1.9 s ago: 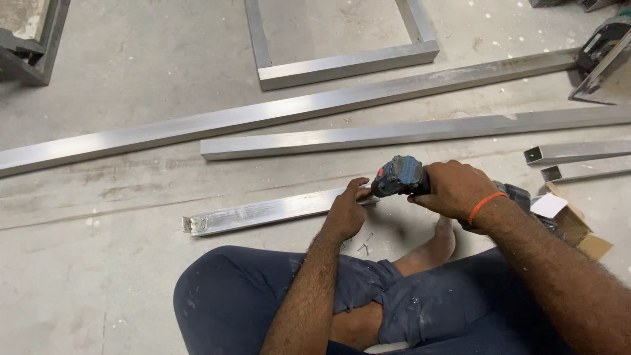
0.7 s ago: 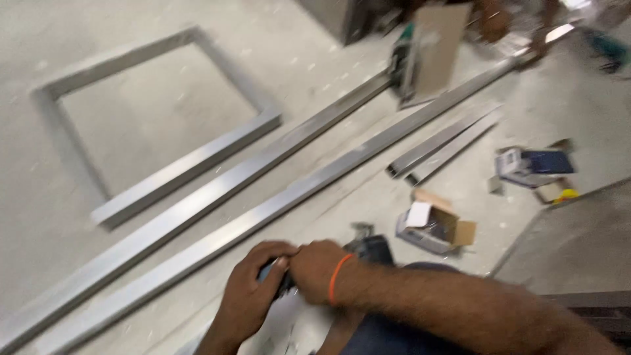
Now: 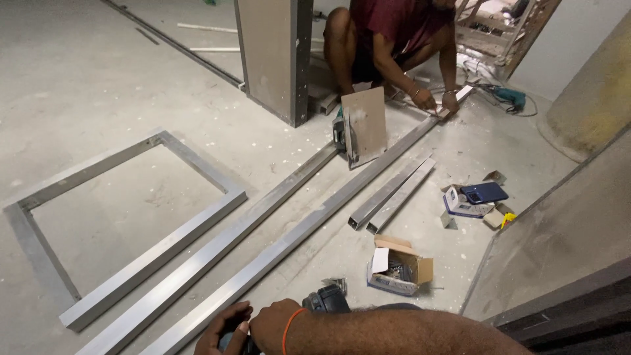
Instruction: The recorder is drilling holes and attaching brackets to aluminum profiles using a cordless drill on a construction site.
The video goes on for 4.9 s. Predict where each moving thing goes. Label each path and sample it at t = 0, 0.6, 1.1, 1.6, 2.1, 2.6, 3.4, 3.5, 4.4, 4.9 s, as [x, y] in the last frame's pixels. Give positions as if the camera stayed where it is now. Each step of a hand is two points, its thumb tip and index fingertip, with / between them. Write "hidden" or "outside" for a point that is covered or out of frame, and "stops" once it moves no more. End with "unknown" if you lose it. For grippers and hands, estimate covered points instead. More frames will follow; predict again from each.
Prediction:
blue cordless drill: [246, 340] [250, 341] [267, 349] [288, 296] [274, 294] [287, 284] [285, 292] stops
right hand: [267, 350]/[271, 340] [267, 349]/[271, 340] outside [295, 320]/[298, 299] [288, 311]/[297, 276] [310, 324]/[314, 298] outside/[308, 352] outside outside [343, 225]/[347, 222]

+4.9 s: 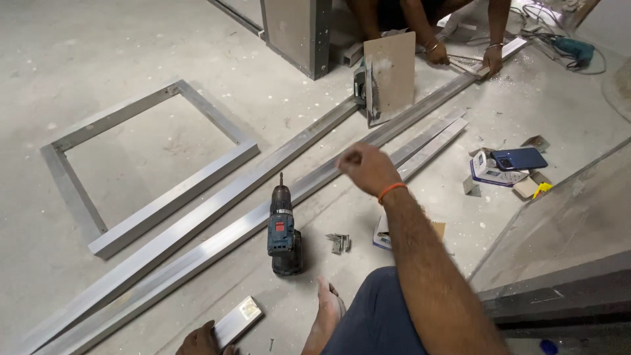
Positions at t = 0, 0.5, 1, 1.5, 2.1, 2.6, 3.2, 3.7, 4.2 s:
short aluminum tube with two end brackets: [229, 327] [239, 308] [239, 308] outside outside outside outside stops
short aluminum tube: [434, 148] [429, 148] [440, 133] [291, 79] [227, 247] [255, 189] [162, 306] [167, 289] [203, 347]
left hand: [265, 333]/[244, 315] [315, 280]/[328, 293] [316, 279]/[328, 291] [210, 325]/[186, 315] [204, 342]/[182, 323] [175, 344]/[160, 323] [220, 313]/[183, 286] [185, 317]/[150, 280] outside/[206, 327]
right hand: [336, 174]/[342, 172] [383, 175]/[395, 165] [414, 145]/[435, 140] [281, 218]/[278, 175] [228, 294]/[232, 271] [213, 316]/[215, 292] [208, 336]/[201, 302] [274, 349]/[252, 317] outside/[256, 332]

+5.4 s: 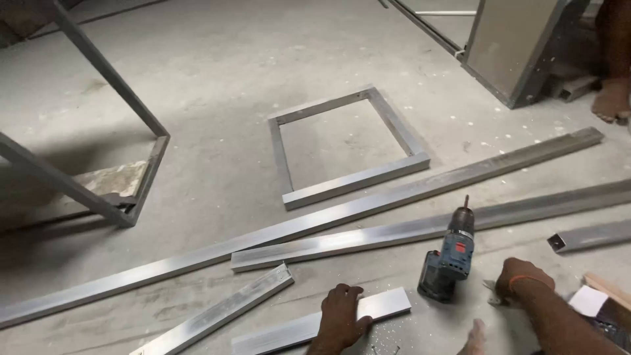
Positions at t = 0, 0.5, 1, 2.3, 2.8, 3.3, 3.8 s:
small metal angle bracket: [498, 293] [518, 224] [401, 308] [422, 289] [407, 294] [345, 283] [294, 273]
small metal angle bracket: hidden [360, 301] [383, 315] hidden hidden [339, 291] [342, 286]
left hand: [368, 321]/[357, 289] [375, 303]/[367, 283] [396, 323]/[397, 317] [365, 312]/[376, 301] [391, 309]/[387, 291] [346, 291]/[334, 281] [355, 299]/[352, 302]
right hand: [504, 291]/[508, 279] [523, 231]/[525, 231] [400, 321]/[402, 319] [418, 308]/[420, 288] [401, 314]/[405, 294] [412, 344]/[402, 313] [610, 268]/[596, 252]

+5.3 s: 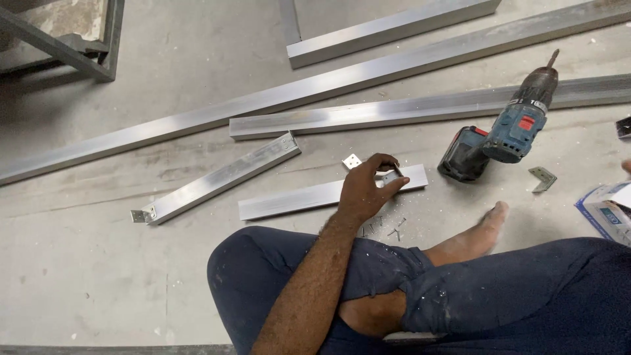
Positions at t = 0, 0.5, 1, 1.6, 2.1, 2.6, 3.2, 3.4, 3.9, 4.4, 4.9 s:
blue cordless drill: [517, 128] [524, 127] [626, 106] outside outside outside outside outside outside outside [544, 154]
small metal angle bracket: [390, 177] [426, 175] [419, 186] stops
left hand: [408, 182]/[394, 164] [438, 186]/[429, 160] [438, 199]/[429, 177] [437, 195]/[430, 177] [437, 196]/[431, 177] [437, 195]/[432, 178] [407, 223]/[406, 218] [409, 231]/[410, 227] [417, 239]/[413, 230] [418, 241]/[416, 234] [436, 166]/[438, 163]

